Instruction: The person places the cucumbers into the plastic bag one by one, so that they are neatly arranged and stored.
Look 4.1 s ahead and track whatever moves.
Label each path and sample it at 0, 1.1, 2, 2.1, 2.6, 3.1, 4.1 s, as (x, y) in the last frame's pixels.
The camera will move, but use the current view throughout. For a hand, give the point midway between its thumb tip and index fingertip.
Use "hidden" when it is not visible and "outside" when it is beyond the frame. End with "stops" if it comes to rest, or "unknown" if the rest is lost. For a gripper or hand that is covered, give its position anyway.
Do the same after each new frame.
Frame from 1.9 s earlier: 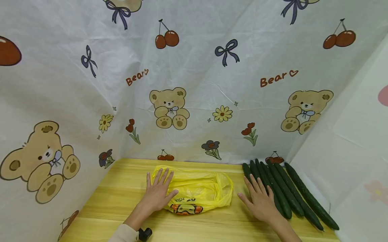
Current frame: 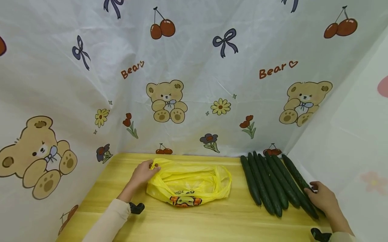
dark green cucumber: (305, 187) (304, 184) (302, 179) (301, 178) (293, 174) (282, 172) (257, 168)
right hand: (312, 187) (314, 190) (313, 183) (312, 183) (305, 180) (296, 179) (274, 177)

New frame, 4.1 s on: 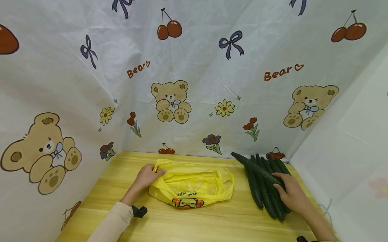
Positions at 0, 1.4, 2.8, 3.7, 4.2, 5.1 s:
dark green cucumber: (260, 171) (228, 175) (204, 179) (198, 176) stops
left hand: (163, 173) (166, 167) (167, 164) (169, 165) (169, 165) (173, 167)
right hand: (277, 180) (246, 179) (219, 180) (208, 176) stops

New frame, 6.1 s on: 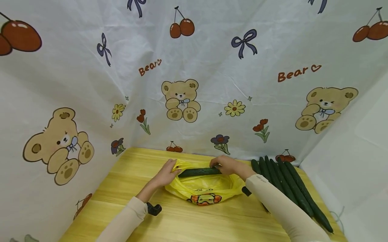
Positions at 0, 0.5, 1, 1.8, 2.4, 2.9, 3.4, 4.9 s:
long pointed dark green cucumber: (307, 196) (307, 196) (307, 196) (307, 196) (307, 196) (311, 199) (310, 199) (306, 183)
right hand: (215, 167) (225, 161) (244, 163) (295, 177) (307, 186) (308, 187) (308, 187) (312, 181)

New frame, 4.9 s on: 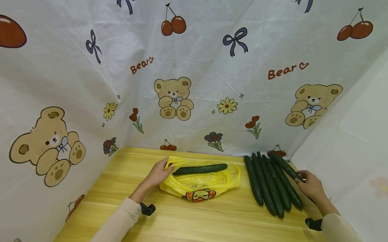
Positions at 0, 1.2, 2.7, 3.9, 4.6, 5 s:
long pointed dark green cucumber: (295, 176) (280, 170) (249, 168) (232, 169) (217, 172) (210, 172)
right hand: (301, 175) (287, 173) (255, 169) (236, 169) (220, 171) (210, 172)

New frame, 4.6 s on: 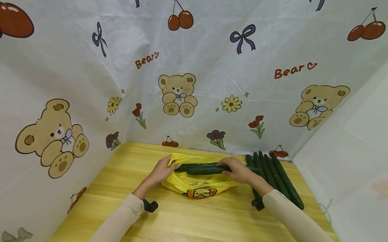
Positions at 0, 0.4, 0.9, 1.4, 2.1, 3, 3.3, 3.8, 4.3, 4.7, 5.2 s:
long pointed dark green cucumber: (220, 170) (212, 170) (207, 169) (204, 170) (202, 173) stops
dark green cucumber: (288, 182) (288, 182) (288, 182) (288, 182) (288, 182) (288, 182) (288, 182) (288, 182) (291, 182) (291, 179) (292, 173)
left hand: (179, 159) (178, 159) (179, 160) (179, 160) (180, 162) (178, 161) (178, 163) (174, 173) stops
right hand: (222, 170) (212, 170) (204, 170) (198, 171) (200, 174) (242, 173) (269, 176) (295, 183) (295, 183) (299, 183) (306, 181)

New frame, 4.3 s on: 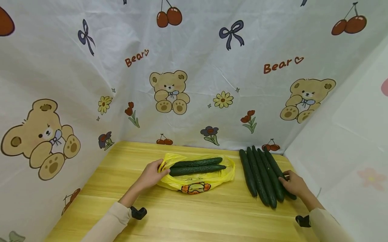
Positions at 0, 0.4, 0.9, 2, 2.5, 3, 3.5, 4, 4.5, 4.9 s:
dark green cucumber: (279, 173) (279, 170) (281, 165) (264, 160) (250, 163) (231, 165) (214, 166) (201, 169) (193, 170) (191, 170)
right hand: (286, 176) (290, 175) (296, 173) (281, 168) (268, 169) (252, 166) (236, 166) (218, 168) (206, 168) (198, 170)

